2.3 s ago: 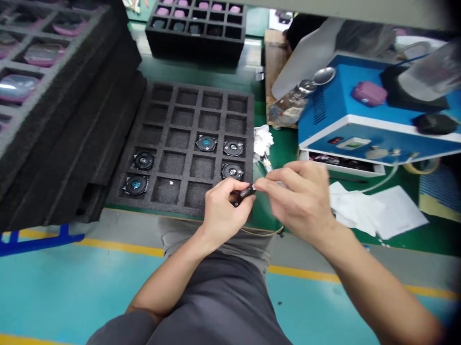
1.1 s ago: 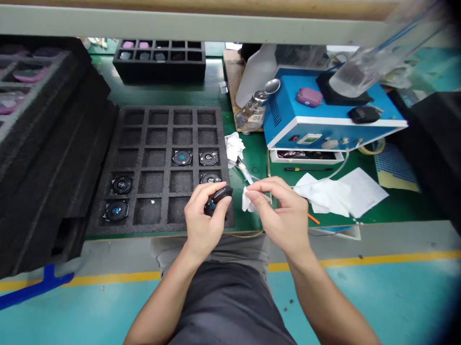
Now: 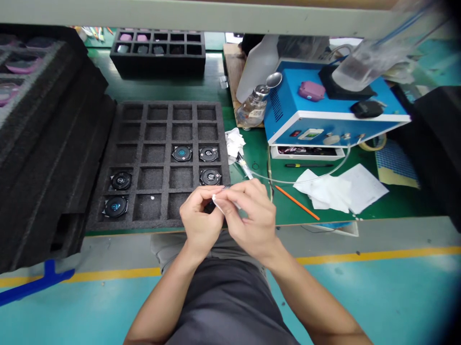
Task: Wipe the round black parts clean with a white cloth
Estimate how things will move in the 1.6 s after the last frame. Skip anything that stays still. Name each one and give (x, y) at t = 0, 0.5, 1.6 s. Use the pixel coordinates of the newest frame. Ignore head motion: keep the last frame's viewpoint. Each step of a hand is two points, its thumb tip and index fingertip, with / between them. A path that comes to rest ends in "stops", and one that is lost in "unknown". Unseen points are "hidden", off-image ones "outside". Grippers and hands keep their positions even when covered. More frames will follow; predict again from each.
round black watch case: (210, 205) (221, 194) (204, 185)
small white cloth: (216, 201) (242, 190) (236, 189)
left hand: (228, 195)/(225, 195) (230, 196)/(212, 201) (208, 187)/(194, 183)
right hand: (224, 193)/(219, 196) (242, 181)/(237, 187) (242, 179)/(238, 184)

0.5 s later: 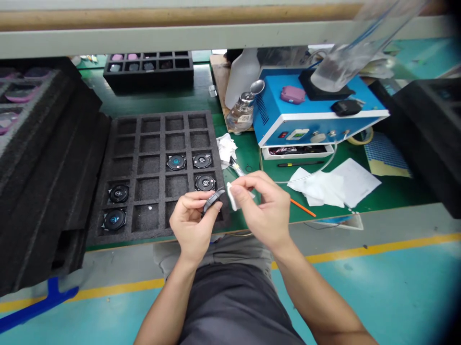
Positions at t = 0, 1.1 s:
round black watch case: (213, 200) (197, 194)
left hand: (222, 202)/(205, 208) (200, 195)/(188, 191)

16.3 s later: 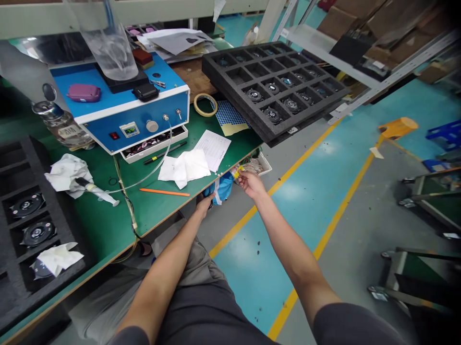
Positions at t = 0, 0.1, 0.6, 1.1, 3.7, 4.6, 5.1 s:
round black watch case: hidden hidden (216, 221) (208, 231) (111, 261) (115, 245) outside
white wiping cloth: (173, 170) (173, 170) (173, 170) (173, 170) (173, 170) (137, 194) (60, 261)
small yellow packet: (237, 172) (236, 177) (230, 197) (228, 208) hidden hidden hidden
thin toothpick: hidden hidden hidden hidden (233, 192) (146, 217) (79, 250)
right hand: (237, 168)/(235, 170) (238, 171)/(236, 175) (233, 196)/(232, 190) (237, 195)/(232, 195) (237, 181)/(232, 192) (156, 215)/(148, 216) (99, 247)/(62, 237)

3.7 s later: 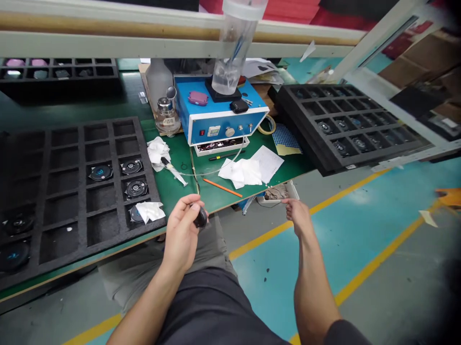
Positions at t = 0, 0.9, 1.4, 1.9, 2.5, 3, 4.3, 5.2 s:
round black watch case: (201, 218) (213, 205) (151, 247) hidden hidden (126, 218) (132, 206) (137, 207)
white wiping cloth: (232, 172) (218, 174) (165, 205) (176, 187) (180, 203) (181, 192) (163, 198) (163, 196)
thin toothpick: (278, 200) (228, 193) (194, 199) (171, 192) (204, 199) (188, 190) hidden hidden
left hand: (200, 203)/(198, 198) (221, 175)/(219, 179) (160, 210)/(161, 212) (130, 207)/(127, 199) (158, 200)/(165, 198) (121, 192)/(131, 193) (141, 207)/(131, 191) (146, 208)/(137, 192)
right hand: (287, 191)/(276, 200) (236, 194)/(229, 193) (203, 202)/(187, 186) (181, 194)/(174, 196) (211, 202)/(199, 186) (197, 188)/(192, 189) (156, 205)/(151, 208) (156, 200)/(155, 207)

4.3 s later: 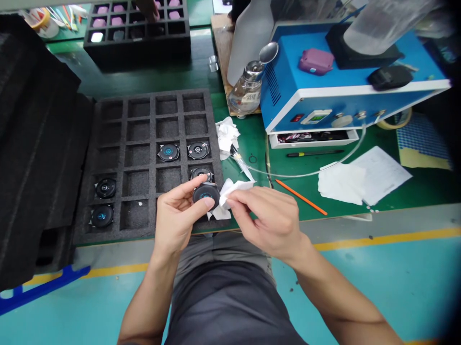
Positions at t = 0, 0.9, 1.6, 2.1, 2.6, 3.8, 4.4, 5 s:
round black watch case: (206, 196) (209, 197) (200, 195) (202, 195) (205, 195) (197, 192) (191, 192) (217, 225)
white wiping cloth: (234, 190) (232, 187) (228, 192) (228, 192) (230, 193) (228, 198) (231, 192) (231, 187)
left hand: (217, 201)/(205, 177) (220, 201)/(209, 178) (208, 195)/(201, 177) (212, 196)/(202, 177) (215, 198)/(203, 178) (204, 192)/(192, 174) (195, 191)/(189, 178) (223, 233)/(221, 183)
right hand: (234, 201)/(228, 204) (235, 195)/(229, 201) (236, 200)/(230, 205) (233, 203)/(228, 206) (230, 204)/(224, 206) (237, 204)/(234, 211) (241, 192)/(238, 193) (259, 203)/(248, 190)

